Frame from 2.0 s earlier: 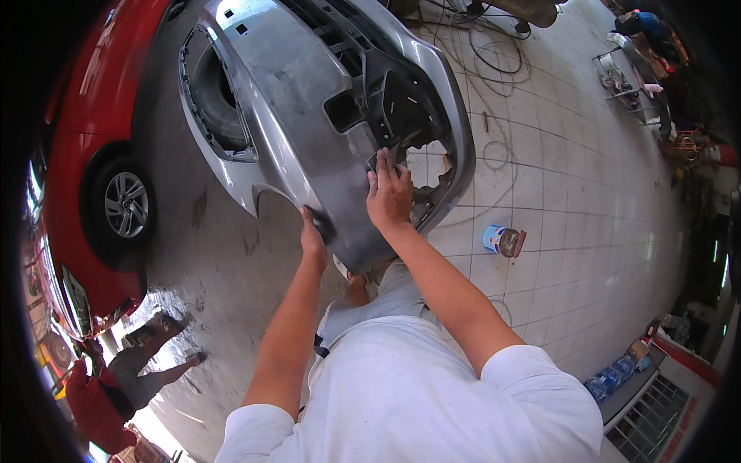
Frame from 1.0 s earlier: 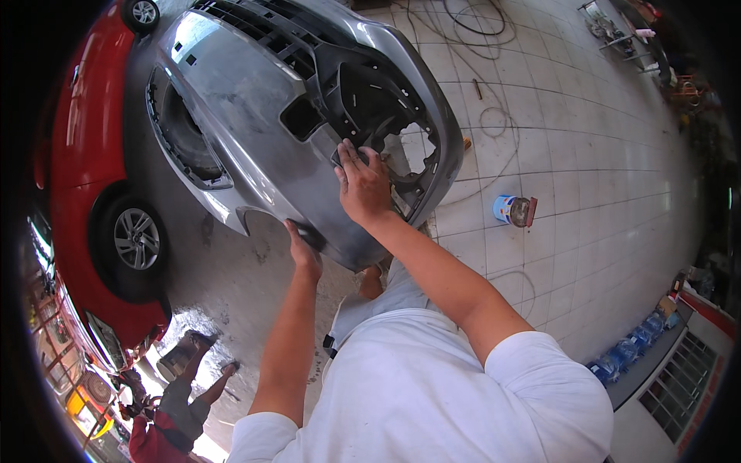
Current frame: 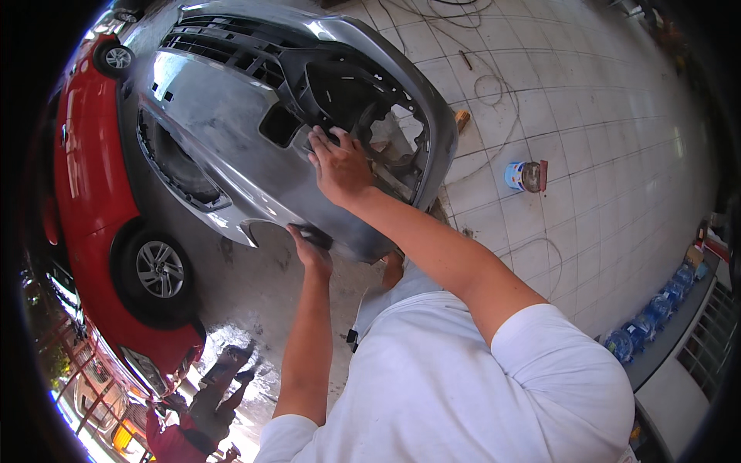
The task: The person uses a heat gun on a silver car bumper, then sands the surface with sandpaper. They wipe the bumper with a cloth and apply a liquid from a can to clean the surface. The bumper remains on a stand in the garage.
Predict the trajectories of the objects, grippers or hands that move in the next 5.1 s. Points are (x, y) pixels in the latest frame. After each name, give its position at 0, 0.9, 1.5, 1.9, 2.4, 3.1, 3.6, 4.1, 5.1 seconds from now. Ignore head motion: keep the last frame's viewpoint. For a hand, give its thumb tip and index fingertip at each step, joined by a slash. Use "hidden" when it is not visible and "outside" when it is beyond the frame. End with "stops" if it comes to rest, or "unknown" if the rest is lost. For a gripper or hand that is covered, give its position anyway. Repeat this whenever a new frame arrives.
silver car bumper: (285, 130) (285, 130) (294, 121) (290, 122) (292, 123) (292, 121) (295, 120) (330, 178) (330, 178)
sanding block with sandpaper: (324, 141) (363, 121) (379, 160) (374, 168) (375, 164) (378, 165) (390, 150) (461, 207) (472, 248)
left hand: (286, 225)/(302, 217) (287, 209)/(266, 212) (304, 145)/(286, 143) (296, 154)/(283, 151) (288, 152)/(279, 150) (291, 152)/(283, 151) (302, 133)/(298, 138) (314, 138)/(295, 115) (345, 209)/(351, 174)
right hand: (312, 158)/(311, 136) (360, 119)/(358, 116) (364, 134)/(357, 142) (359, 141)/(353, 152) (362, 137)/(351, 148) (362, 136)/(354, 149) (385, 152)/(379, 138) (462, 190)/(458, 184) (476, 230)/(472, 228)

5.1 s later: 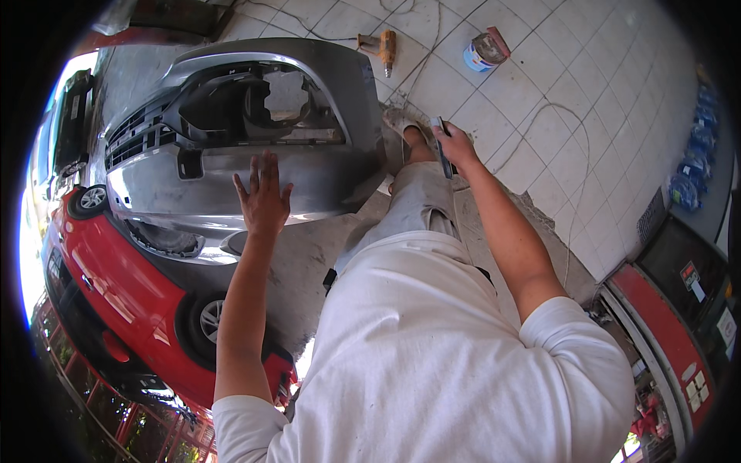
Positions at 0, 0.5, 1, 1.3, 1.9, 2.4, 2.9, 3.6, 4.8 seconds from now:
sanding block with sandpaper: (443, 147) (447, 144) (390, 145) (321, 152) (316, 157) (284, 151) (303, 155) (281, 153) (301, 158)
left hand: (288, 186)/(271, 155) (315, 191)/(287, 166) (338, 204)/(309, 187) (333, 226)/(323, 228) (335, 230)/(342, 218) (336, 228)/(347, 213) (334, 229)/(345, 217) (336, 229)/(345, 218) (328, 233)/(332, 224)
right hand: (433, 127)/(432, 128) (432, 132)/(437, 124) (392, 163)/(374, 143) (330, 168)/(297, 158) (321, 170)/(297, 159) (288, 165)/(265, 155) (304, 170)/(283, 156) (287, 167)/(261, 158) (273, 182)/(259, 169)

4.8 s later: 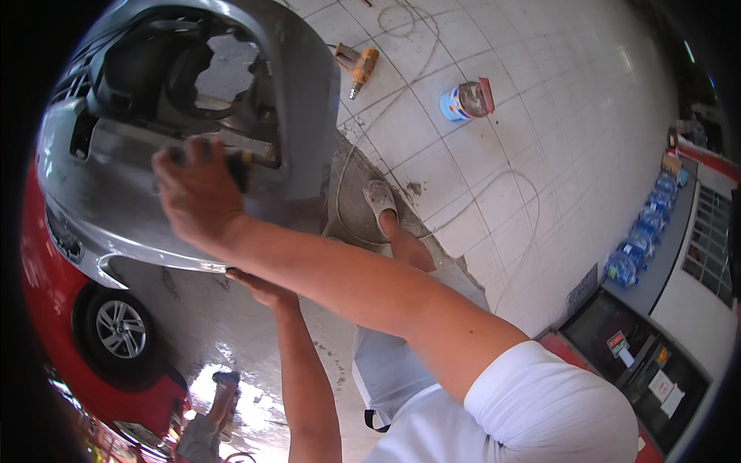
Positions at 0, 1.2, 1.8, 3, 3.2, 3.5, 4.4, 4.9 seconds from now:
sanding block with sandpaper: (214, 166) (413, 226) (428, 184) (422, 135) (421, 127) (442, 8) outside outside
left hand: (231, 272)/(240, 258) (302, 209)/(312, 172) (211, 32)/outside (403, 72)/(405, 31) (373, 120)/(358, 97) (355, 77)/(336, 61) (580, 67)/(566, 38) (455, 92)/(433, 81)
right hand: (168, 192)/(156, 166) (410, 225)/(411, 214) (424, 186)/(424, 177) (386, 136)/(385, 123) (406, 105)/(405, 110) outside (557, 45)/(524, 36) (648, 180)/(636, 169)

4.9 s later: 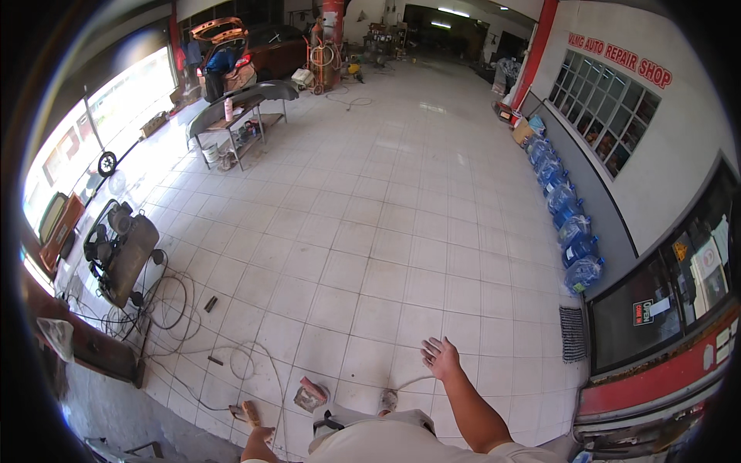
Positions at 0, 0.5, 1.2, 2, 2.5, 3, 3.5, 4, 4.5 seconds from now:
left hand: (277, 427)/(266, 424) (292, 315)/(282, 318) (350, 170)/(345, 172) (368, 105)/(367, 106) (380, 73)/(380, 74) (385, 91)/(382, 92) (384, 76)/(382, 78) (386, 77)/(385, 79) (392, 59)/(391, 60)
right hand: (437, 334)/(422, 337) (411, 228)/(411, 226) (455, 205)/(459, 210) (456, 149)/(459, 154) (445, 103)/(445, 104) (415, 89)/(415, 90) (430, 93)/(431, 96) (412, 60)/(411, 60) (428, 77)/(429, 79)

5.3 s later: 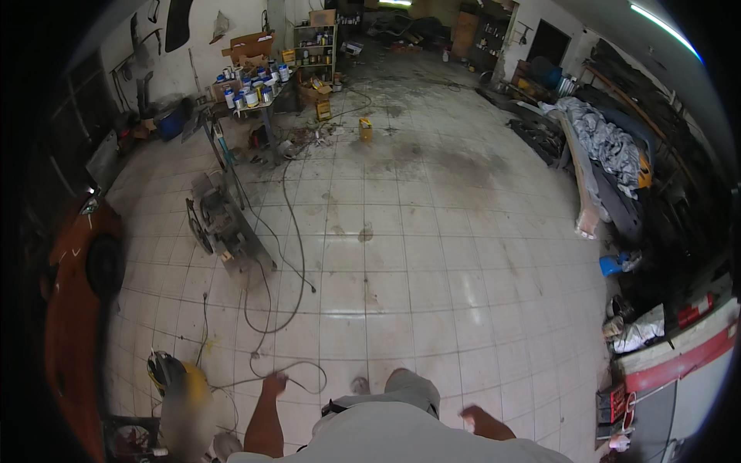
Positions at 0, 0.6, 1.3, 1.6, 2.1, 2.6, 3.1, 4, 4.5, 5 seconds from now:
left hand: (287, 381)/(281, 378) (277, 303)/(275, 307) (293, 156)/(290, 159) (287, 149)/(286, 153) (297, 161)/(295, 166) (318, 127)/(316, 131) (318, 129)/(309, 133) (319, 126)/(316, 134) (313, 125)/(310, 130) (303, 124)/(299, 128)
right hand: (458, 414)/(461, 411) (400, 204)/(401, 207) (422, 200)/(422, 201) (392, 169)/(393, 172) (334, 92)/(335, 93) (337, 129)/(338, 131) (338, 126)/(338, 129) (339, 130)/(339, 133) (342, 130)/(343, 133) (343, 105)/(345, 107)

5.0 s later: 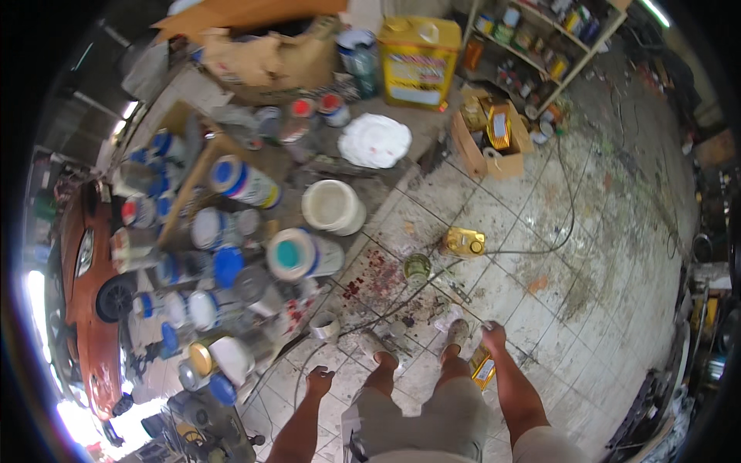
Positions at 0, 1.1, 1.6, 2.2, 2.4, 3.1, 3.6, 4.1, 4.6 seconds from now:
white cloth: hidden outside outside outside outside (106, 85) (247, 436) outside outside
white and blue can with teal cap: (303, 255) (303, 255) (303, 255) (303, 255) (303, 255) (303, 255) (308, 257) (333, 362) outside
left hand: (334, 373)/(325, 368) (285, 457)/(286, 455) (274, 449)/(275, 448) outside (269, 461)/(265, 458) (142, 396)/(146, 358) (235, 434)/(236, 425) outside outside
right hand: (478, 327)/(482, 323) outside outside outside outside (125, 91)/(125, 85) (328, 261)/(286, 231) (336, 366)/(309, 346) outside

